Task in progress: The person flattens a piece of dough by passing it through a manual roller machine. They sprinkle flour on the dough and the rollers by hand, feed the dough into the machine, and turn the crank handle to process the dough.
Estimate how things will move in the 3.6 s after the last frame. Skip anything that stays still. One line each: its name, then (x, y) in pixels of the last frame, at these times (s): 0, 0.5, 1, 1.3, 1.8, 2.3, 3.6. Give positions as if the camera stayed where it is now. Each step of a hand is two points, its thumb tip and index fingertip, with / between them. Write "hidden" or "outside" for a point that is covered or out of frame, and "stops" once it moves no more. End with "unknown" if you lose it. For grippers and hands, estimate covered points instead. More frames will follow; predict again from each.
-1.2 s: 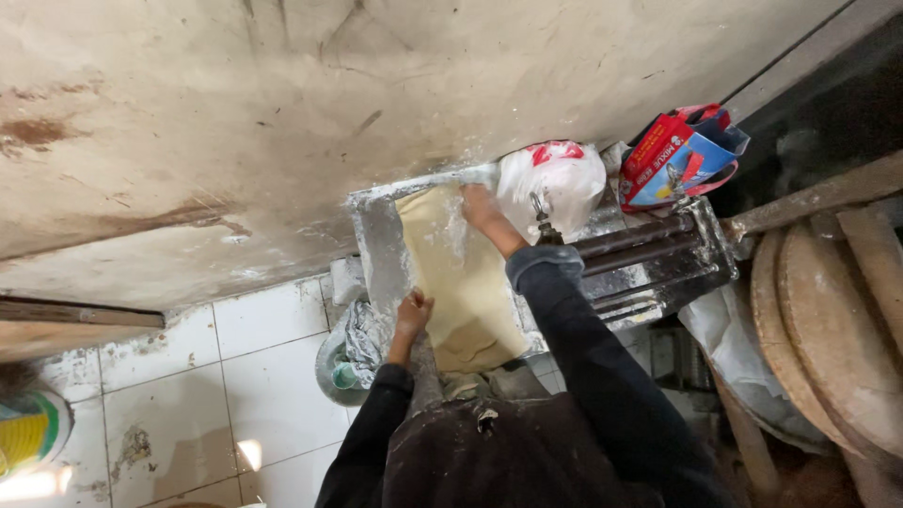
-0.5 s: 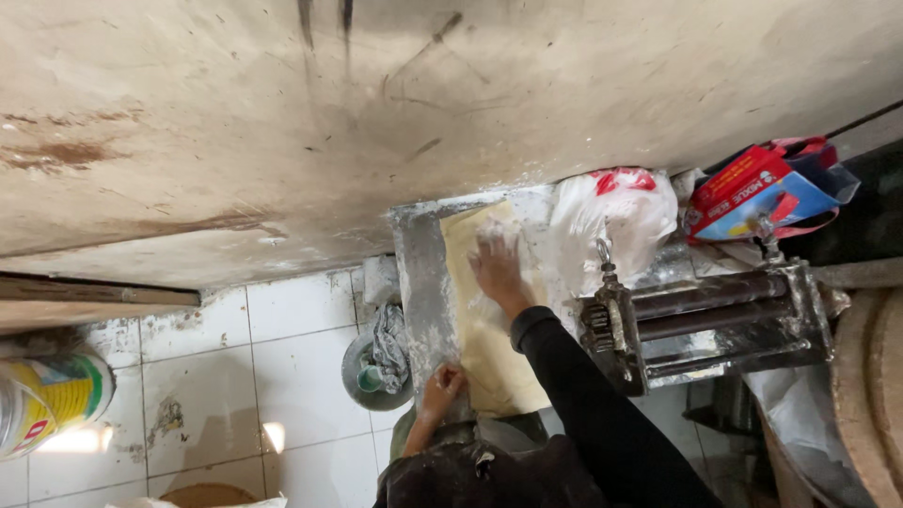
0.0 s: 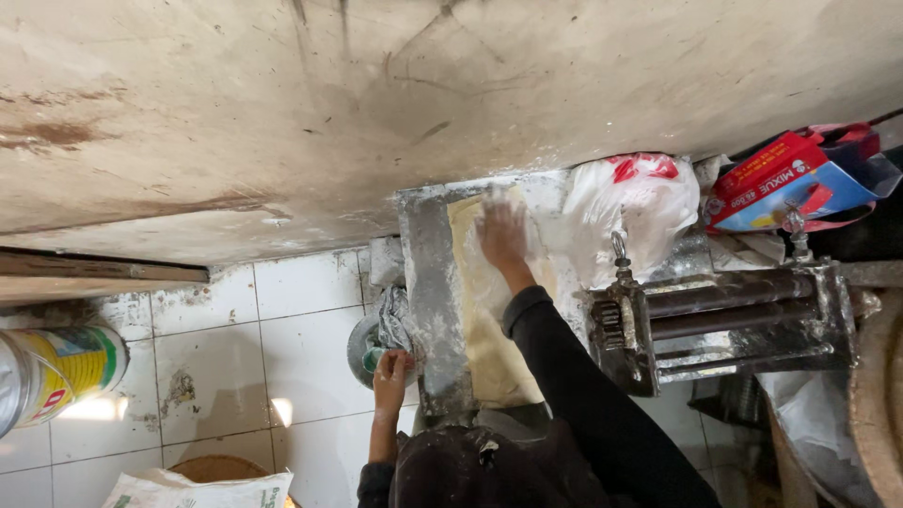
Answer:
left hand: (402, 354)/(406, 353) (398, 358)/(405, 357) (393, 366)/(408, 361) (394, 369)/(408, 364) (396, 382)/(409, 377) (416, 376)/(427, 373) outside
right hand: (476, 226)/(485, 200) (474, 226)/(487, 197) (495, 357)/(498, 328) (498, 320)/(511, 291) (480, 257)/(489, 230) (487, 387)/(489, 359) outside

